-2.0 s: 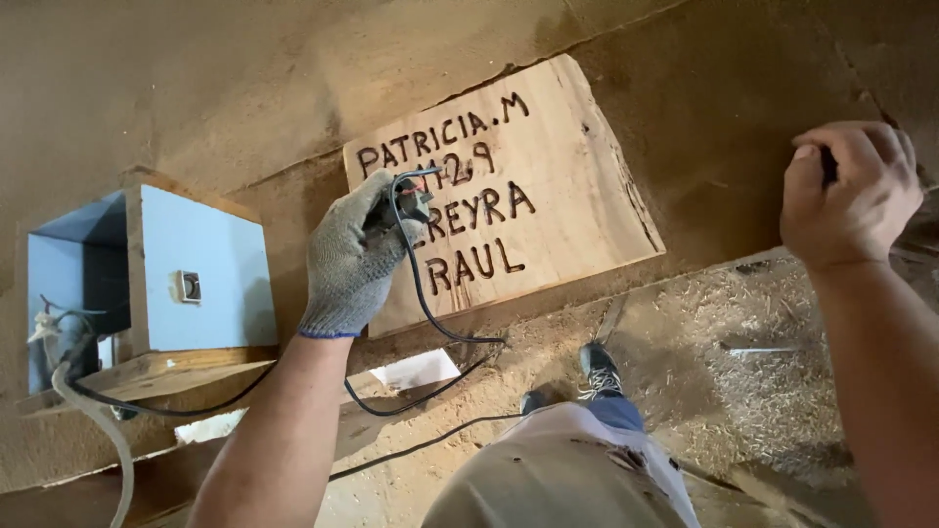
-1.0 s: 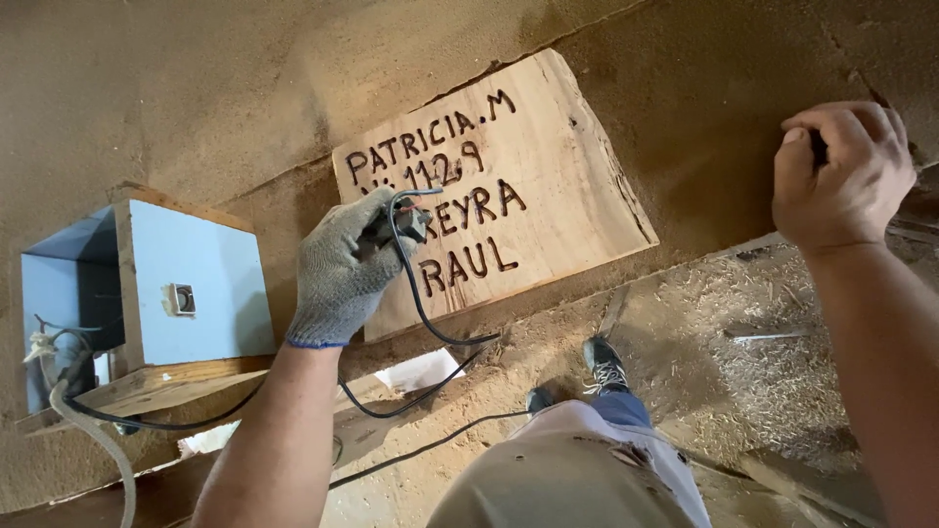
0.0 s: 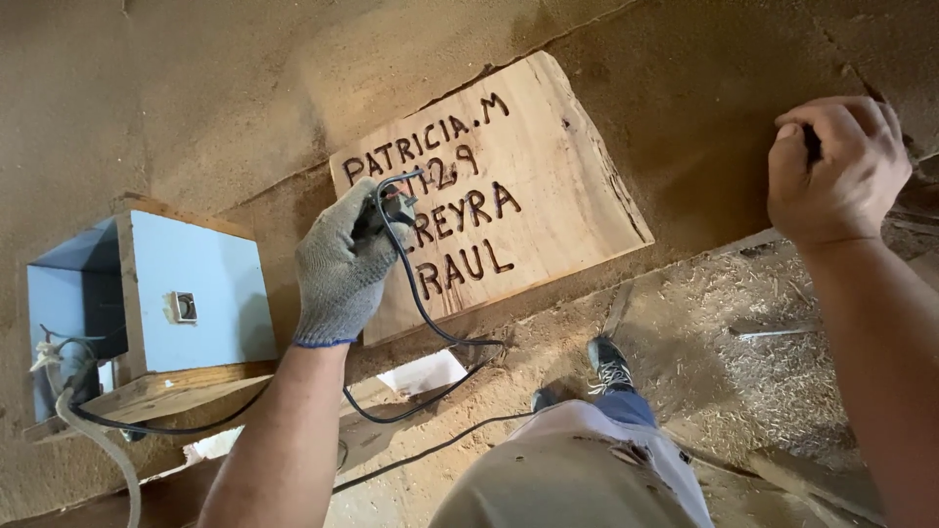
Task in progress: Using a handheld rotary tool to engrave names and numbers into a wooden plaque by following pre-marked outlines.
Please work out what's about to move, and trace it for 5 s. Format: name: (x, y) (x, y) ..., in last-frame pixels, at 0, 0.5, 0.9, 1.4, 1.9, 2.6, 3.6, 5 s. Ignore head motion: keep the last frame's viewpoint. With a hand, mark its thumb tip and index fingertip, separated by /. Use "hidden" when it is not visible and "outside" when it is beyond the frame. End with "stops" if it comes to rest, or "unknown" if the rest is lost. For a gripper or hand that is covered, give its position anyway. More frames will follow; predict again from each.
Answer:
black handheld engraving tool: (386, 210) (397, 208) (403, 214) (398, 220) (403, 224) (397, 231) (364, 220) (350, 230)
black power cable: (439, 333) (439, 335) (439, 335) (436, 336) (437, 338) (431, 346) (426, 349) (423, 348)
left hand: (409, 217)/(404, 218) (412, 223)/(412, 192) (411, 237)/(385, 185) (409, 237)/(398, 193) (414, 242)/(417, 222) (403, 252)/(380, 199) (370, 237)/(342, 192) (365, 250)/(314, 204)

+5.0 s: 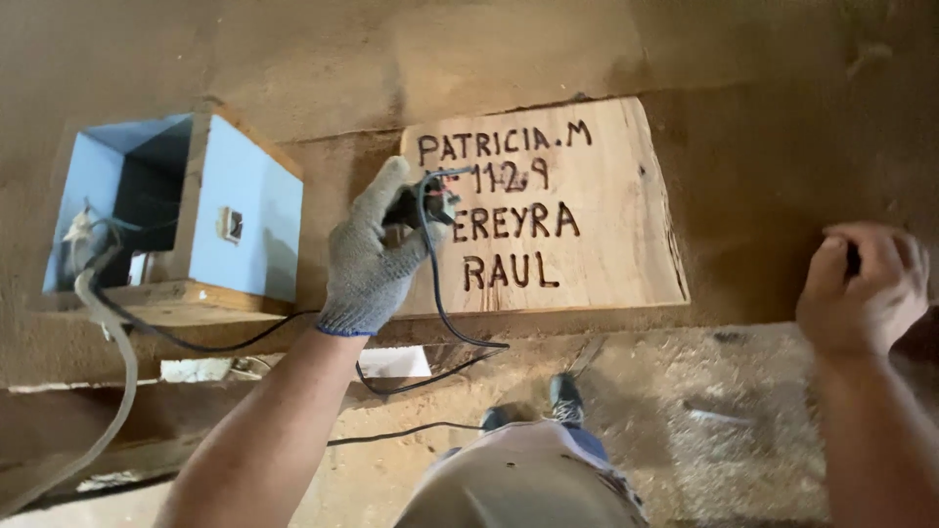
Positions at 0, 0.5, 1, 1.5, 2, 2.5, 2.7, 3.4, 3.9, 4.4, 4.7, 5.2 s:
black handheld engraving tool: (427, 204) (358, 263) (360, 302) (383, 310) (374, 251) (439, 211) (443, 209) (453, 226) (457, 214) (460, 204) (463, 212) (465, 225)
black power cable: (459, 336) (381, 384) (415, 390) (468, 330) (560, 235) (621, 246) (615, 238) (631, 241) (639, 239) (644, 239) (647, 239) (657, 243)
left hand: (438, 227)/(398, 167) (384, 290)/(324, 207) (385, 318)/(332, 258) (403, 323)/(353, 262) (389, 266)/(395, 223) (453, 224)/(433, 180) (457, 221)/(432, 179) (468, 243)/(444, 194) (471, 229)/(445, 182) (477, 220)/(448, 170) (474, 233)/(455, 176) (476, 247)/(454, 193)
right hand: (839, 247)/(831, 235) (796, 223)/(795, 219) (394, 430)/(380, 405) (424, 340)/(425, 338) (533, 250)/(526, 241) (590, 231)/(573, 262) (591, 222)/(576, 249) (609, 226)/(590, 251) (610, 226)/(596, 266) (615, 226)/(599, 269) (622, 226)/(601, 265) (628, 227)/(615, 272)

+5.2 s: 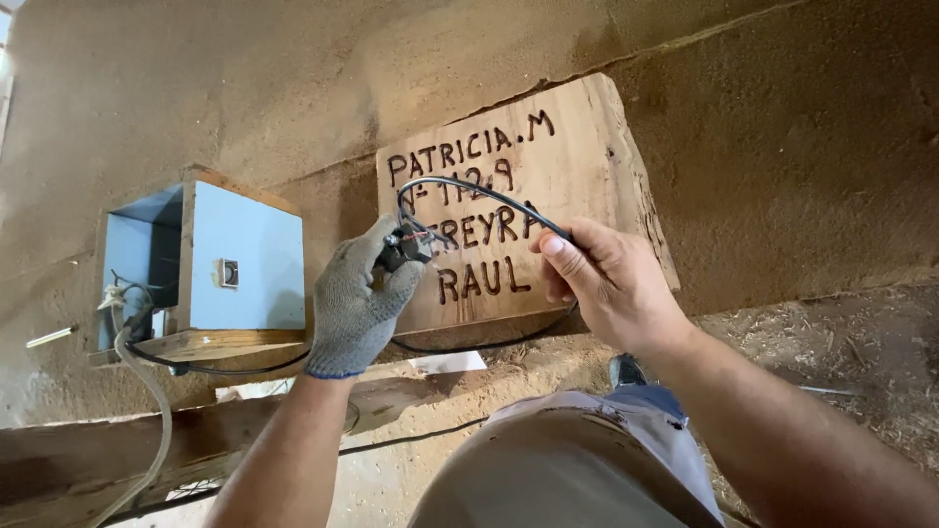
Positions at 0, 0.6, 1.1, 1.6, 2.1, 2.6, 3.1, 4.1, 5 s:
black handheld engraving tool: (408, 248) (411, 251) (412, 250) (398, 244) (403, 234) stops
left hand: (423, 268)/(393, 218) (424, 267)/(399, 222) (426, 270)/(399, 226) (422, 263)/(393, 217) (416, 251)/(386, 205) (423, 259)/(393, 208) (426, 260)/(391, 212) (419, 243)/(388, 197) (427, 251)/(392, 201)

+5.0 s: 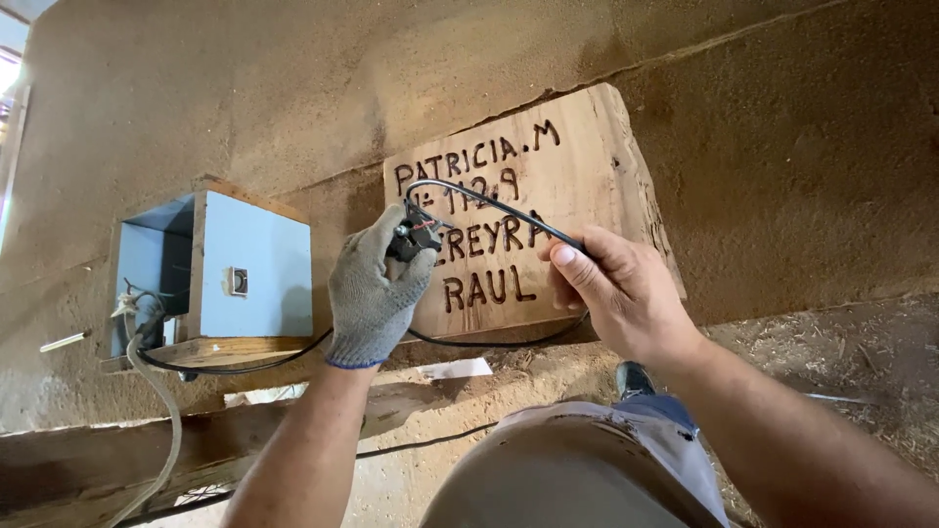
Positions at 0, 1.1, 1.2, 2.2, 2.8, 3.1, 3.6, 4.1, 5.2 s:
black handheld engraving tool: (417, 238) (419, 258) (396, 249) (374, 237) (381, 249) (382, 256) (387, 245) (389, 235) (398, 245)
black power cable: (584, 255) (587, 249) (584, 251) (561, 258) (555, 261) (563, 258) (568, 256) (569, 257) (582, 259)
left hand: (438, 256)/(404, 206) (430, 276)/(398, 233) (418, 263)/(383, 222) (383, 250)/(351, 212) (390, 260)/(360, 223) (395, 266)/(365, 231) (395, 256)/(362, 219) (395, 249)/(361, 208) (416, 261)/(386, 217)
right hand: (548, 250)/(545, 292) (552, 243)/(545, 284) (547, 247)/(544, 289) (539, 257)/(526, 273) (532, 258)/(524, 275) (535, 250)/(525, 265) (538, 254)/(528, 267) (538, 253)/(528, 266) (551, 256)/(534, 271)

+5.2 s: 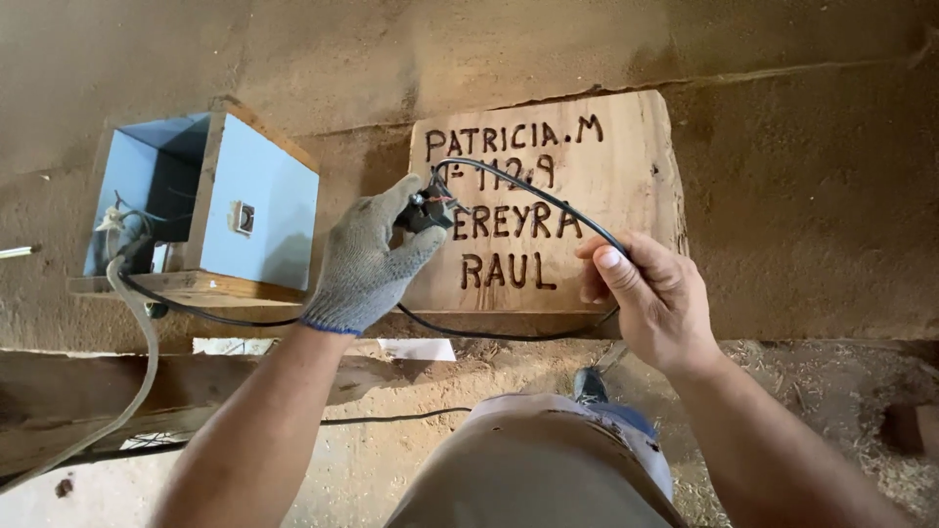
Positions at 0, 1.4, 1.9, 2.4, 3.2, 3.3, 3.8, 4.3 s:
black handheld engraving tool: (427, 213) (421, 218) (368, 210) (337, 295) (495, 315) (444, 283) (336, 241) (346, 193)
black power cable: (627, 258) (625, 261) (591, 254) (562, 346) (620, 384) (559, 428) (430, 421) (465, 357)
left hand: (444, 233)/(418, 181) (442, 234)/(413, 185) (406, 224)/(351, 165) (376, 297)/(278, 262) (510, 328)/(472, 271) (459, 288)/(454, 260) (352, 269)/(302, 210) (353, 201)/(331, 169)
right hand: (597, 250)/(573, 262) (590, 251)/(569, 260) (580, 266)/(572, 284) (584, 311)/(555, 313) (625, 355)/(623, 344) (621, 347)/(608, 331) (595, 347)/(575, 344) (599, 338)/(589, 327)

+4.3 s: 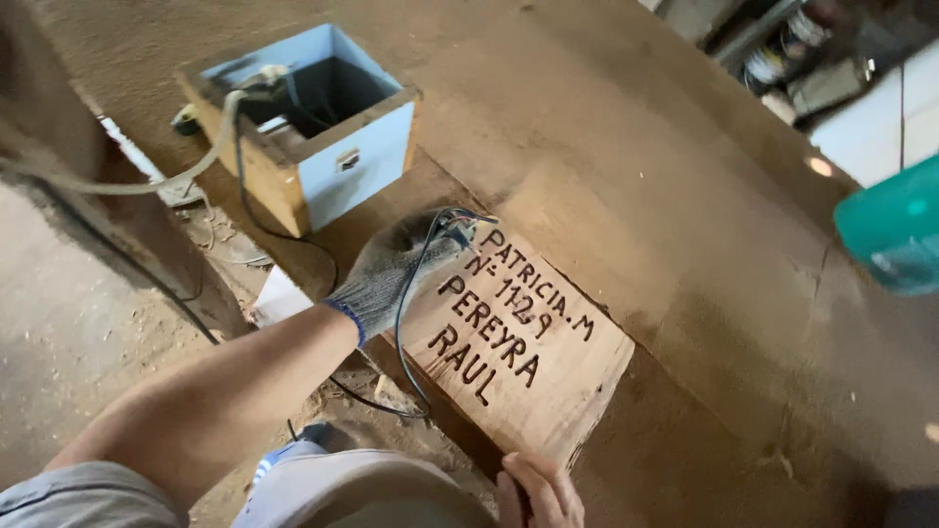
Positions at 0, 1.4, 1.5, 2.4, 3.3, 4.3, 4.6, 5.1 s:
black handheld engraving tool: (456, 235) (503, 219) (500, 222) (488, 251) (504, 240) (492, 249) (508, 244) (510, 245)
black power cable: (423, 403) (386, 262) (388, 256) (404, 244) (421, 249) (411, 246) (419, 258) (421, 262)
left hand: (460, 246)/(459, 211) (486, 232)/(519, 195) (481, 233)/(510, 197) (472, 256)/(504, 228) (492, 247)/(517, 216) (480, 258)/(506, 227) (494, 250)/(519, 219) (498, 252)/(519, 225)
right hand: (505, 469)/(507, 456) (581, 446)/(582, 434) (583, 456)/(583, 441) (576, 461)/(580, 449) stops

